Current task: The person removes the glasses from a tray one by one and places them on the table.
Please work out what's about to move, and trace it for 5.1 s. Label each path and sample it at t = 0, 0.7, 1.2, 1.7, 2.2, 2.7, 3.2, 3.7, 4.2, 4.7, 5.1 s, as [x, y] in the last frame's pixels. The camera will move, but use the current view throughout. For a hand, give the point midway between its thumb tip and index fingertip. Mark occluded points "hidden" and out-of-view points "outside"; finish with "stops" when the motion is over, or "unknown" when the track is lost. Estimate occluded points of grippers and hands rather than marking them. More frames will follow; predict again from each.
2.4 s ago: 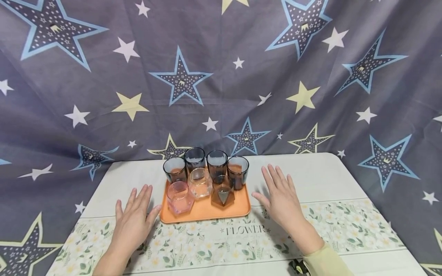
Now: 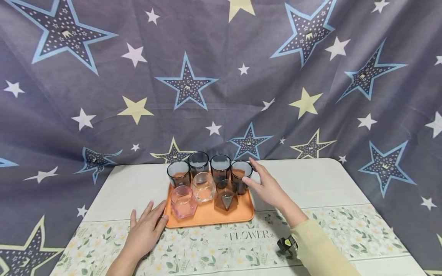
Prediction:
dark blue tumbler glass: [240, 178] [240, 178] [241, 178] [241, 178] [245, 174] [256, 168] [261, 165] stops
right hand: [242, 167] [239, 168] [238, 168] [238, 170] [243, 166] [253, 160] [259, 156] [259, 158] [260, 158] [260, 157] [254, 150]

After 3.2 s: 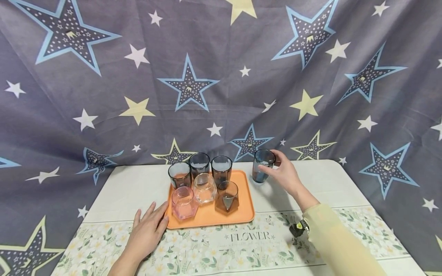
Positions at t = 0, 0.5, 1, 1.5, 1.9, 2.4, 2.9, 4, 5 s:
right hand: [260, 157] [260, 159] [261, 159] [261, 158] [255, 151] [238, 153] [221, 158] [216, 163] [216, 163]

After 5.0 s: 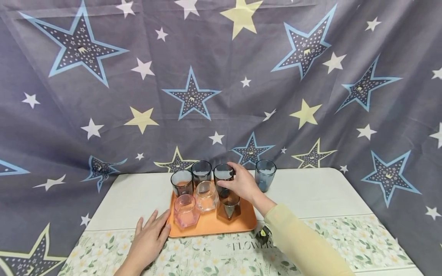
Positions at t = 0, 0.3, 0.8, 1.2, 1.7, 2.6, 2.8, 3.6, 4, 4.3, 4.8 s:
dark blue tumbler glass: [223, 180] [224, 178] [228, 173] [233, 169] [247, 168] [282, 176] [286, 177] [292, 175] [291, 175] stops
right hand: [218, 171] [219, 169] [223, 164] [228, 161] [242, 158] [277, 165] [281, 166] [288, 165] [287, 165] [285, 165] [283, 166]

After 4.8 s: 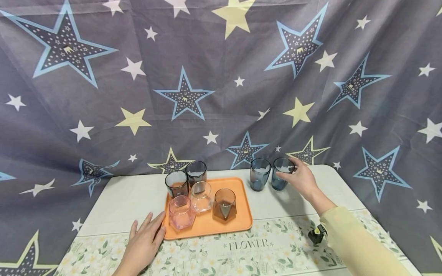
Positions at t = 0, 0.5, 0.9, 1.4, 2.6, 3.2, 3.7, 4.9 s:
right hand: [277, 164] [277, 165] [275, 164] [276, 159] [221, 158] [207, 161] [197, 163] [192, 169]

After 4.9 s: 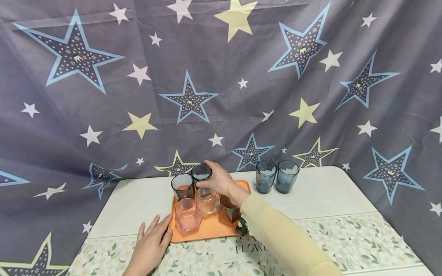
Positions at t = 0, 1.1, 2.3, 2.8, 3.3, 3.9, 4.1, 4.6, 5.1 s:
dark blue tumbler glass: [202, 178] [206, 171] [241, 162] [260, 170] [277, 179] [295, 184] [299, 185] [308, 183] [313, 180]
right hand: [197, 171] [201, 164] [237, 154] [255, 160] [273, 170] [290, 174] [295, 174] [304, 172] [310, 169]

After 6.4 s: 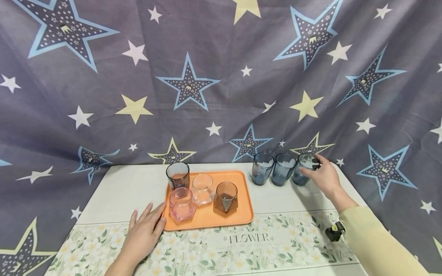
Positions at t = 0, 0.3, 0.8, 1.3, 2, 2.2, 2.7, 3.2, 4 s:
right hand: [303, 160] [301, 160] [302, 160] [302, 160] [304, 157] [303, 153] [282, 146] [250, 147] [208, 155]

